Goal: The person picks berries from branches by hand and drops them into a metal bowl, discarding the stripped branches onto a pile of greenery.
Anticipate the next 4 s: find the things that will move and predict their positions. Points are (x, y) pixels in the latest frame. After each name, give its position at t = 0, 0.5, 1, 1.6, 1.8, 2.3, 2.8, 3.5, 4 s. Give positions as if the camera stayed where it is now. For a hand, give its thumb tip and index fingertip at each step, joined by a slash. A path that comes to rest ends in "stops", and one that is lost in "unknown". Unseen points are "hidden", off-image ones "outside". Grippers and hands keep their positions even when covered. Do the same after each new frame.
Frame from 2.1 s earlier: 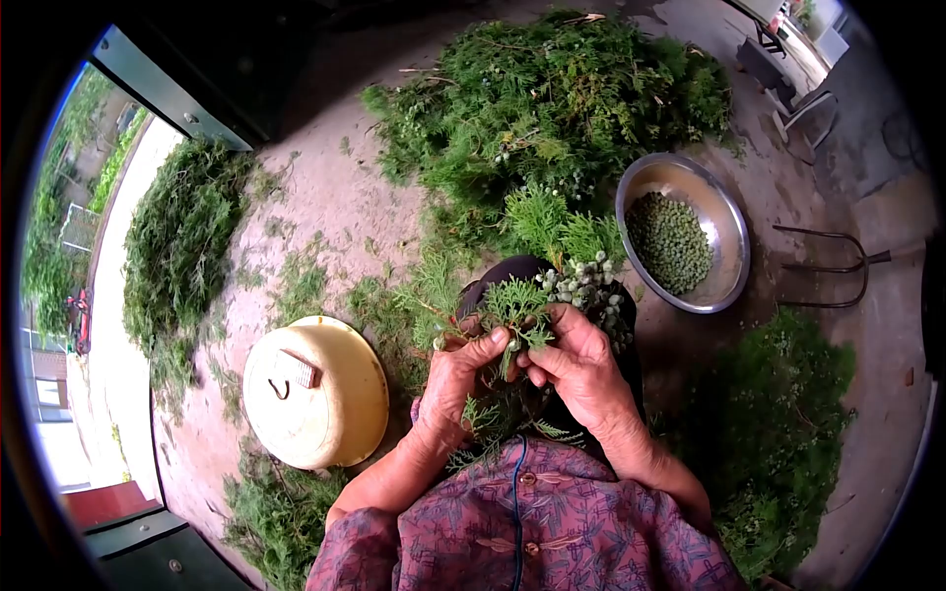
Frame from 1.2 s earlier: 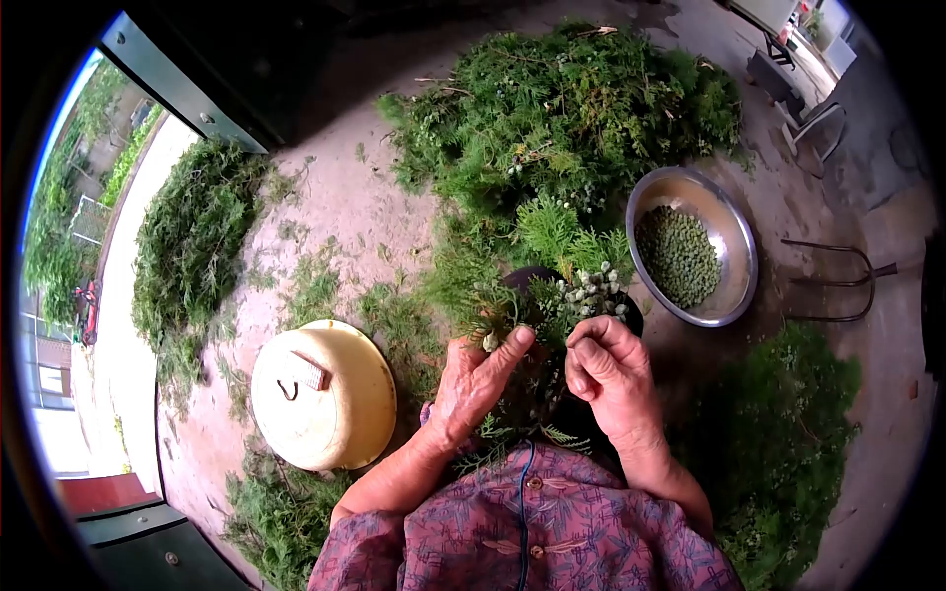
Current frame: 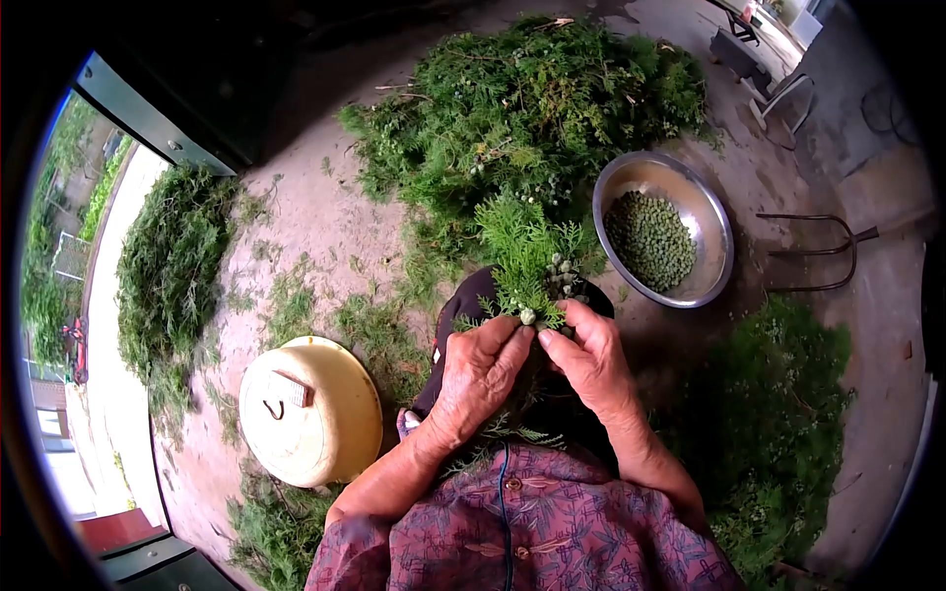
cypress branch with berries: (529, 300) (534, 300) (532, 302) (512, 320) (527, 318) (530, 301) (533, 300) (541, 303) (536, 325)
handful of green berries: hidden (590, 323) (585, 317) (608, 311) (620, 313) hidden hidden hidden hidden
left hand: (527, 332)/(524, 331) (529, 335)/(523, 328) (515, 331)/(517, 323) (439, 310)/(418, 319) (441, 297)/(398, 282) (518, 345)/(513, 318) (528, 306)/(530, 313) (542, 313)/(541, 309) (523, 332)/(519, 332)
right hand: (542, 338)/(538, 315) (573, 328)/(569, 315) (594, 296)/(585, 290) (628, 286)/(610, 277) (644, 288)/(628, 281) (727, 224)/(710, 222) (550, 316)/(570, 271) (563, 311)/(577, 291) (633, 309)/(638, 300)

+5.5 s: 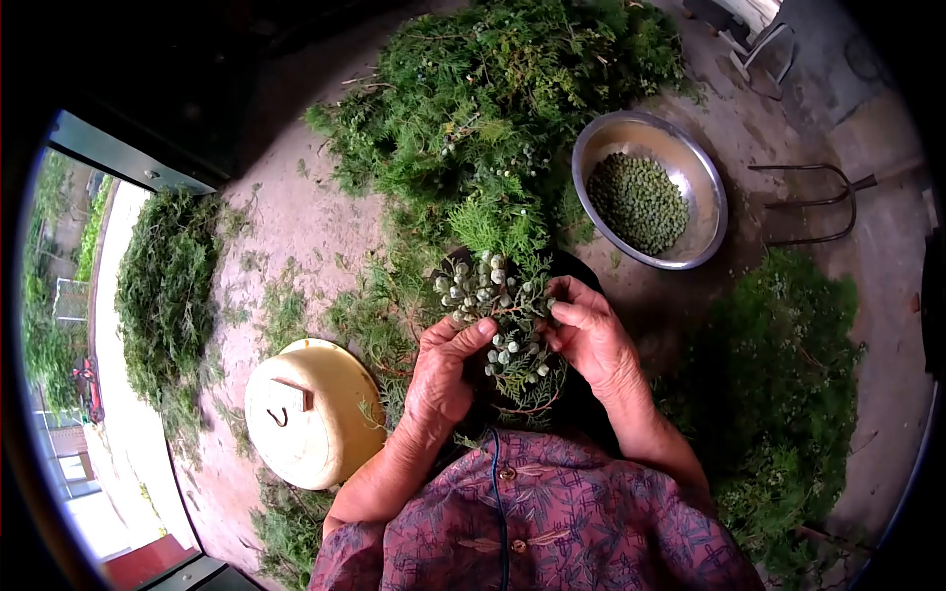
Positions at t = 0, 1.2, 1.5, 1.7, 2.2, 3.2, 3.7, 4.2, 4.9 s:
cypress branch with berries: (500, 310) (499, 308) (498, 309) (496, 309) (486, 310) (487, 311) (482, 311) stops
handful of green berries: hidden hidden (578, 280) (586, 291) (537, 344) (537, 327) (537, 323) (550, 315) (503, 356)
left hand: (490, 325)/(495, 312) (493, 319)/(490, 322) (492, 320)/(489, 319) (489, 321)/(486, 317) (486, 335)/(475, 332) (486, 335)/(477, 327) (478, 338)/(467, 326) (472, 332)/(461, 330) (474, 332)/(471, 336)
right hand: (555, 304)/(549, 288) (543, 306)/(534, 289) (565, 285)/(564, 278) (598, 275)/(590, 263) (499, 359)/(503, 318) (515, 341)/(516, 325) (517, 335)/(515, 320) (544, 316)/(541, 301) (490, 366)/(490, 334)

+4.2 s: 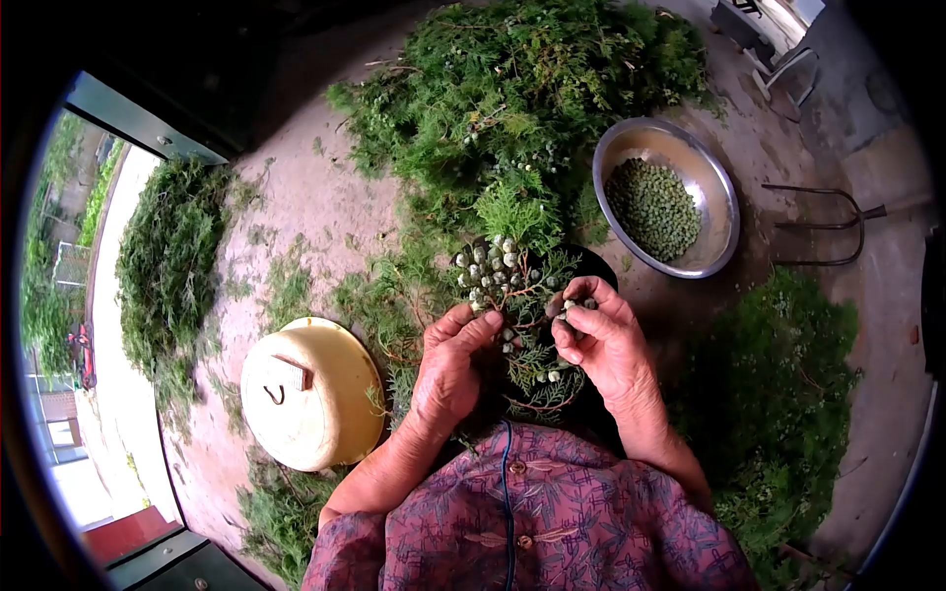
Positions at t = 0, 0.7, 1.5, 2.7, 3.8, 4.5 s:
cypress branch with berries: (506, 295) (501, 295) (511, 296) (526, 296) (504, 298) (499, 301)
handful of green berries: (578, 307) (527, 345) (530, 351) (725, 203) hidden hidden
left hand: (498, 318)/(488, 316) (498, 319)/(495, 323) (502, 319)/(505, 325) (525, 324)/(514, 324) (518, 316)/(523, 330) (496, 308)/(500, 319)
right hand: (572, 308)/(570, 293) (512, 355)/(517, 322) (516, 348)/(517, 331) (746, 194)/(732, 187) (554, 317)/(555, 297) (551, 343)/(550, 321)

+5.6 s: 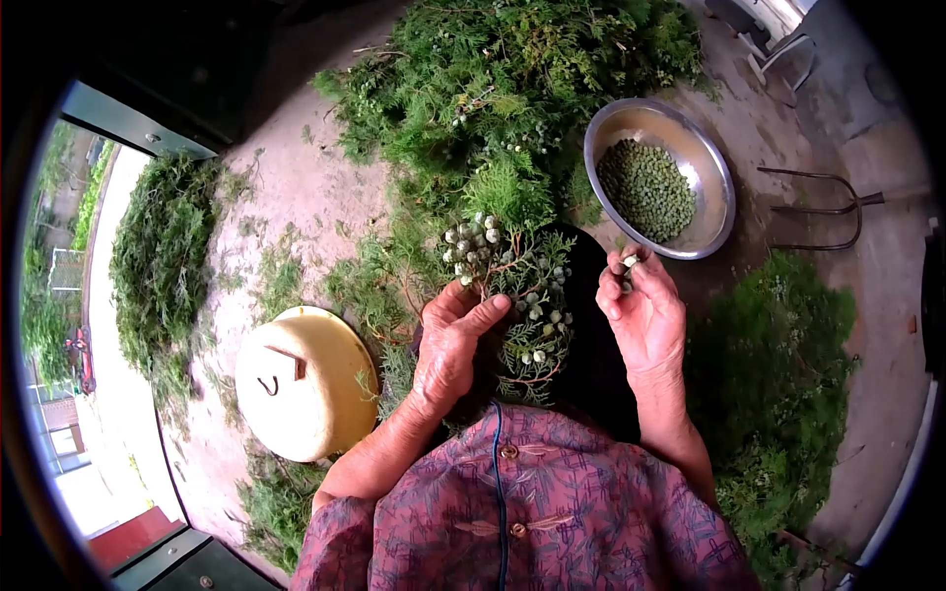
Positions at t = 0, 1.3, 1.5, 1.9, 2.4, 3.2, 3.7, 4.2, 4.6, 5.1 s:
handful of green berries: (627, 273) (577, 297) (569, 301) hidden hidden hidden hidden (578, 300) (533, 294) (626, 281)
left hand: (502, 293)/(501, 292) (517, 325)/(518, 313) (506, 316)/(504, 304) (506, 320)/(511, 306) (506, 327)/(512, 305) (520, 325)/(526, 310) (512, 318)/(512, 318) (510, 314)/(514, 291) (526, 322)/(524, 295) (508, 310)/(507, 300)
right hand: (638, 269)/(631, 253) (566, 290)/(558, 294) (574, 292)/(566, 290) (520, 329)/(518, 307) (570, 300)/(562, 277) (556, 301)/(544, 297) (576, 286)/(567, 294) (586, 279)/(572, 274) (539, 290)/(524, 286) (631, 264)/(626, 255)

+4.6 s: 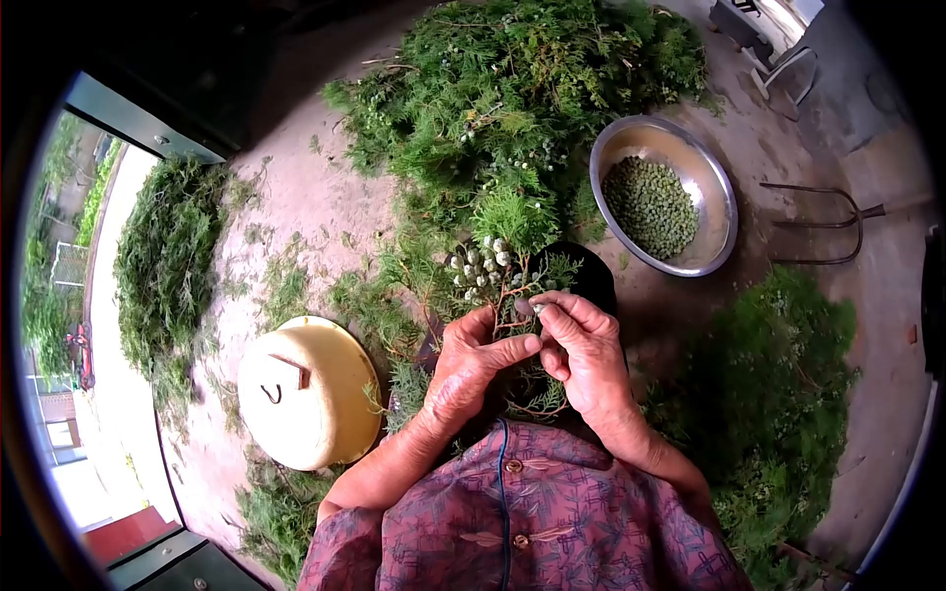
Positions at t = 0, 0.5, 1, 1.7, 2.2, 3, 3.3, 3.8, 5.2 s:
cypress branch with berries: (495, 291) (498, 293) (507, 287) (496, 282) (512, 285) (532, 299) (532, 299) (528, 307) (525, 298)
handful of green berries: (541, 312) (631, 299) hidden hidden hidden hidden hidden hidden hidden
left hand: (534, 340)/(532, 313) (516, 327)/(516, 317) (495, 301)/(503, 335) (502, 313)/(509, 335) (516, 312)/(512, 296) (540, 326)/(539, 310) (542, 326)/(540, 311) (539, 332)/(536, 323) (528, 328)/(527, 320)
right hand: (547, 309)/(532, 304) (635, 283)/(631, 274) (753, 205)/(728, 197) (534, 307)/(537, 289) (551, 327)/(561, 308) (558, 323)/(566, 284) (563, 316)/(570, 288) (605, 289)/(611, 274) (628, 277)/(620, 270)

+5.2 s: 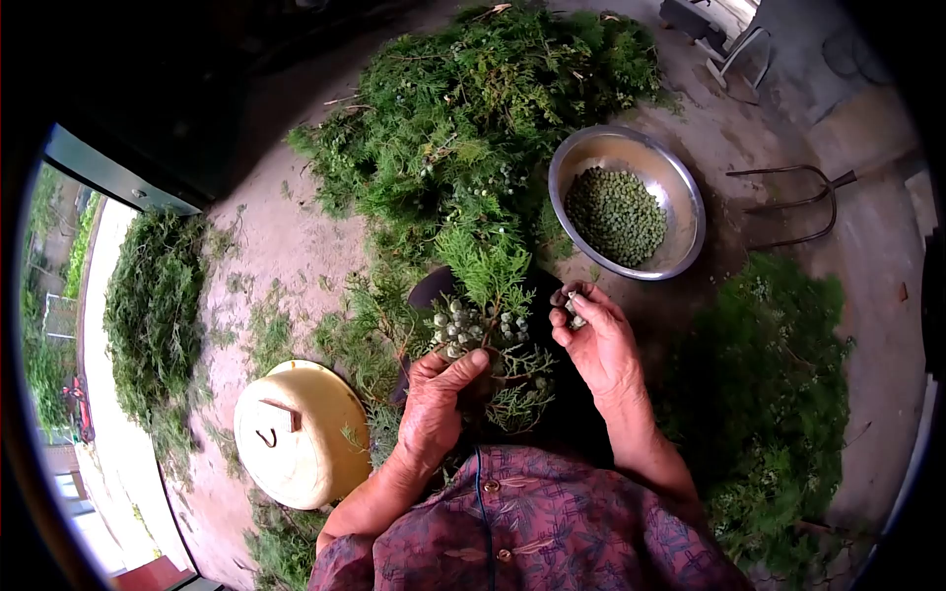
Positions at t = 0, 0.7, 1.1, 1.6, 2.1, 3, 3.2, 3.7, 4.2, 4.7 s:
cypress branch with berries: (477, 329) (474, 331) (479, 329) (467, 327) (458, 332) (463, 337) (464, 334) (452, 323) stops
handful of green berries: hidden hidden hidden hidden hidden hidden (552, 348) (557, 336) (537, 360) (538, 351)
left hand: (481, 358)/(481, 350) (472, 357)/(473, 369) (483, 355)/(479, 353) (489, 371)/(491, 344) (489, 377)/(491, 351) (484, 367)/(486, 351) (481, 369)/(487, 349) (470, 354)/(438, 306) (512, 363)/(504, 341) (442, 353)/(443, 359)
right hand: (578, 296)/(570, 290) (713, 200)/(699, 192) (620, 263)/(611, 250) (505, 392)/(516, 326) (509, 371)/(508, 339) (548, 345)/(549, 336) (564, 328)/(549, 324) (569, 312)/(544, 310) (551, 347)/(527, 340) (551, 334)/(530, 331)

